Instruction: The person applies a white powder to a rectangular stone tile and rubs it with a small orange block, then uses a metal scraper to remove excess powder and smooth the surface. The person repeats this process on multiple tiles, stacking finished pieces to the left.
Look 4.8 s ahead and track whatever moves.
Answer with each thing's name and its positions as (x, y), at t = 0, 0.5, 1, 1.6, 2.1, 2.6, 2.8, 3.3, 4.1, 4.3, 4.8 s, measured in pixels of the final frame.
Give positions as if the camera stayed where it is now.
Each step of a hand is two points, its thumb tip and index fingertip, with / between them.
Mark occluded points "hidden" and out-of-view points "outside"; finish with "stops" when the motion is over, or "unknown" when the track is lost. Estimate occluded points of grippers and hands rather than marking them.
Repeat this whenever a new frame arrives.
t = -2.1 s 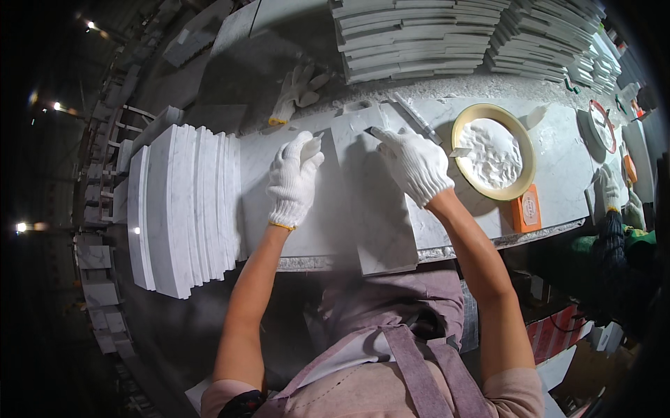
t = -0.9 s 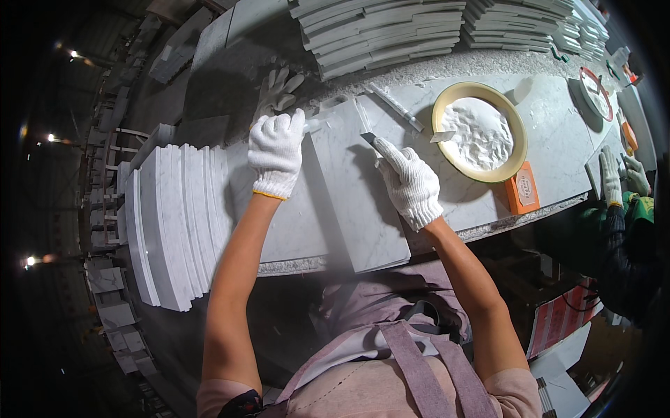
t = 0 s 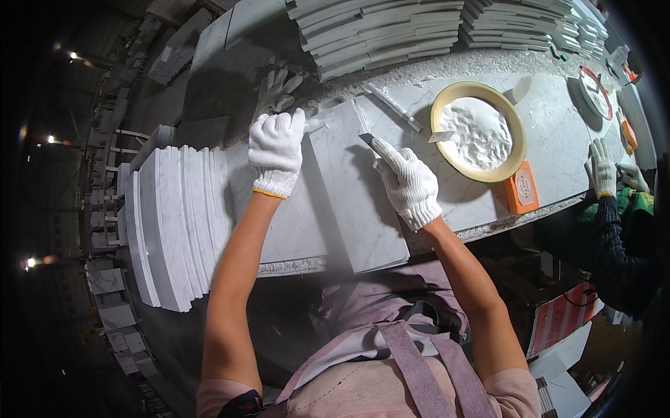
translucent squeeze bottle: (309, 126) (306, 127) (282, 151) (298, 210) (297, 223) (292, 230) (298, 232) stops
metal scraper blade: (368, 139) (369, 139) (402, 195) (470, 153) (467, 152) (379, 183) (353, 170) (335, 166) (336, 169) (333, 166) (338, 178)
left hand: (297, 132)/(298, 114) (298, 134)/(295, 118) (294, 158)/(275, 141) (311, 210)/(292, 198) (310, 222)/(291, 209) (305, 227)/(284, 220) (311, 230)/(294, 224) (316, 231)/(301, 225) (314, 230)/(301, 226) (316, 231)/(300, 224) (314, 230)/(294, 223)
right hand: (387, 166)/(373, 137) (384, 165)/(373, 137) (413, 219)/(411, 191) (483, 165)/(480, 149) (481, 161)/(476, 149) (391, 191)/(389, 172) (366, 179)/(362, 160) (357, 180)/(341, 162) (354, 185)/(347, 167) (347, 182)/(342, 161) (355, 197)/(346, 176)

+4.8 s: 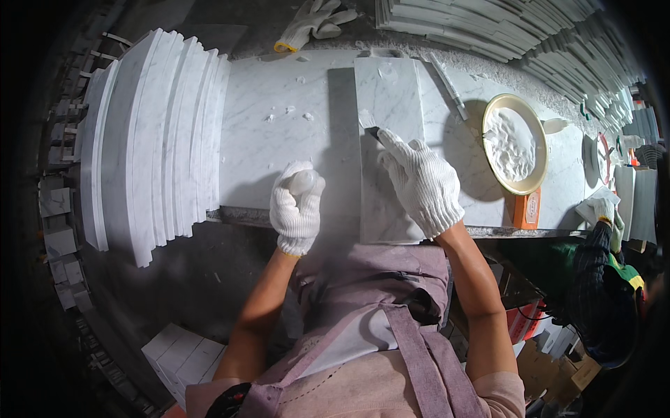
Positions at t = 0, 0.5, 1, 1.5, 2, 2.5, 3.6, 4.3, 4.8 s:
translucent squeeze bottle: (301, 182) (299, 168) (317, 121) (322, 119) (324, 119) (325, 119) (307, 165) (305, 175) (313, 178)
metal scraper blade: (374, 133) (375, 138) (371, 170) (369, 169) (368, 169) (368, 169) (498, 156) (496, 160) (385, 137)
left hand: (319, 182)/(299, 169) (315, 173)/(295, 157) (310, 135)/(311, 107) (310, 130)/(319, 103) (312, 131)/(322, 103) (314, 129)/(322, 103) (321, 170)/(300, 150) (320, 179)/(301, 163) (329, 182)/(308, 167)
right hand: (387, 160)/(383, 134) (388, 168)/(384, 141) (380, 202)/(379, 170) (375, 206)/(380, 171) (375, 206)/(379, 171) (377, 206)/(380, 172) (506, 176)/(507, 161) (502, 177)/(504, 159) (396, 156)/(396, 133)

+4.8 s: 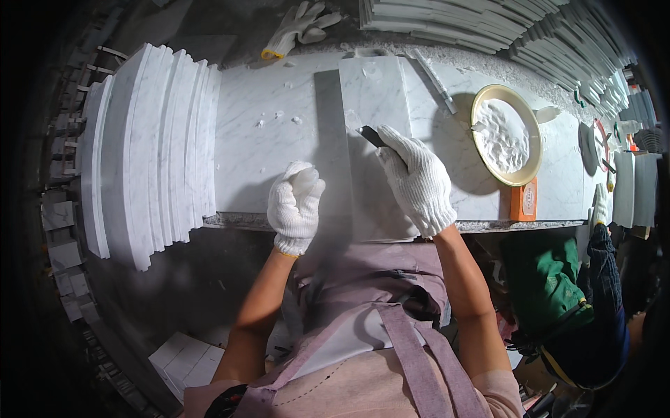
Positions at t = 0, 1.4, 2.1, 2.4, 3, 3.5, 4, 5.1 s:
translucent squeeze bottle: (305, 181) (307, 182) (306, 182) (306, 181) (293, 162) (307, 139) stops
metal scraper blade: (372, 136) (361, 135) (353, 137) (354, 129) (356, 181) (352, 189) stops
left hand: (320, 183)/(299, 170) (320, 185)/(305, 176) (319, 186)/(305, 176) (319, 185)/(302, 173) (299, 172)/(285, 148) (297, 151)/(297, 124) (299, 148)/(304, 122) (297, 149)/(302, 121)
right hand: (383, 154)/(383, 131) (371, 159)/(371, 135) (363, 169)/(364, 145) (364, 161)/(365, 138) (370, 217)/(362, 184) (370, 223)/(363, 191) (365, 226)/(363, 193) (362, 226)/(363, 193)

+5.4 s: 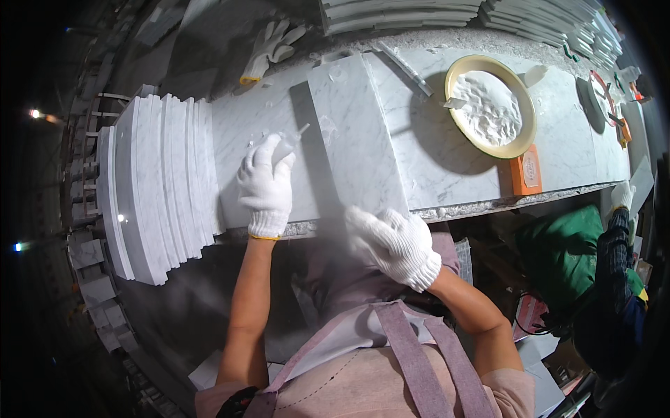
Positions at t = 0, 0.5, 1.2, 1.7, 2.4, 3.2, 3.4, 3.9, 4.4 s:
translucent squeeze bottle: (285, 146) (238, 140) (238, 102) stops
metal scraper blade: (345, 210) (364, 247) (365, 246) (372, 247) (382, 248) (415, 193) (411, 152) (347, 65) (340, 63)
left hand: (287, 159)/(273, 137) (254, 137)/(239, 134) (254, 101)/(240, 102) (266, 119)/(237, 106) (339, 82)/(323, 57) (358, 75)/(351, 43) (327, 48)/(310, 38) (357, 203)/(351, 180) (363, 209)/(354, 187)
right hand: (357, 247)/(347, 213) (379, 275)/(373, 237) (379, 261)/(373, 251) (391, 265)/(386, 252) (391, 264)/(385, 252) (412, 214)/(406, 208) (412, 182)/(410, 170) (368, 79)/(363, 64) (362, 76)/(350, 62)

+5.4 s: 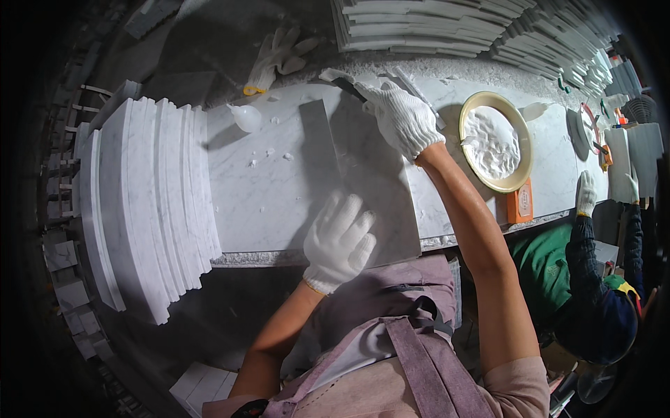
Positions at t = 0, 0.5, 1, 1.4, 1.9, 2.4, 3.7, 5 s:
metal scraper blade: (351, 89) (348, 91) (395, 150) (428, 219) (419, 224) (417, 206) (334, 133) (330, 185)
left hand: (370, 235)/(368, 216) (368, 235)/(365, 217) (364, 230)/(363, 213) (337, 185)/(318, 161) (345, 152)/(329, 125) (339, 145)/(318, 116) (372, 241)/(372, 221) (368, 235)/(370, 218)
right hand: (377, 104)/(367, 99) (374, 106)/(363, 99) (414, 175)/(414, 143) (432, 245)/(424, 238) (427, 250)/(419, 244) (430, 235)/(424, 226) (367, 148)/(346, 128) (373, 191)/(347, 167)

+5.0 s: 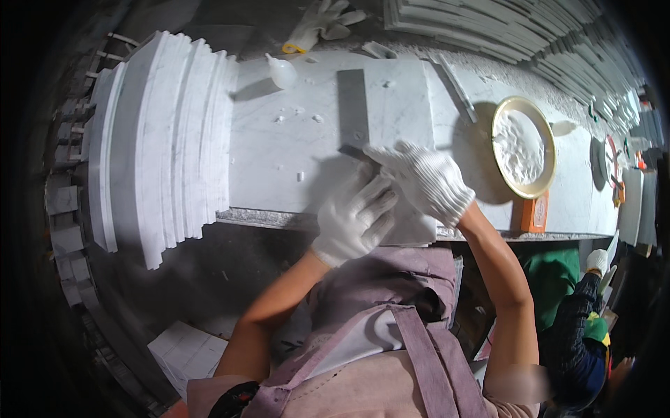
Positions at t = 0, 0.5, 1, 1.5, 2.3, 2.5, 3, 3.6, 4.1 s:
metal scraper blade: (356, 154) (470, 181) (469, 208) (452, 190) (455, 182) (454, 184) (431, 210) (476, 200) (523, 181)
rectangular marble tile: (401, 149) (401, 149) (401, 149) (401, 149) (402, 176) (417, 187) (403, 169) stops
left hand: (384, 213)/(390, 195) (364, 155)/(356, 126) (398, 106)/(392, 79) (401, 103)/(399, 87) (397, 105)/(391, 77) (424, 147)/(422, 113) (443, 228)/(439, 223) (423, 239)/(410, 235) (427, 255)/(443, 239)
right hand: (398, 168)/(377, 139) (479, 218)/(466, 191) (464, 224)/(459, 217) (465, 214)/(456, 201) (469, 213)/(459, 196) (465, 215)/(463, 193) (441, 248)/(450, 212) (474, 221)/(469, 218) (528, 208)/(531, 195)

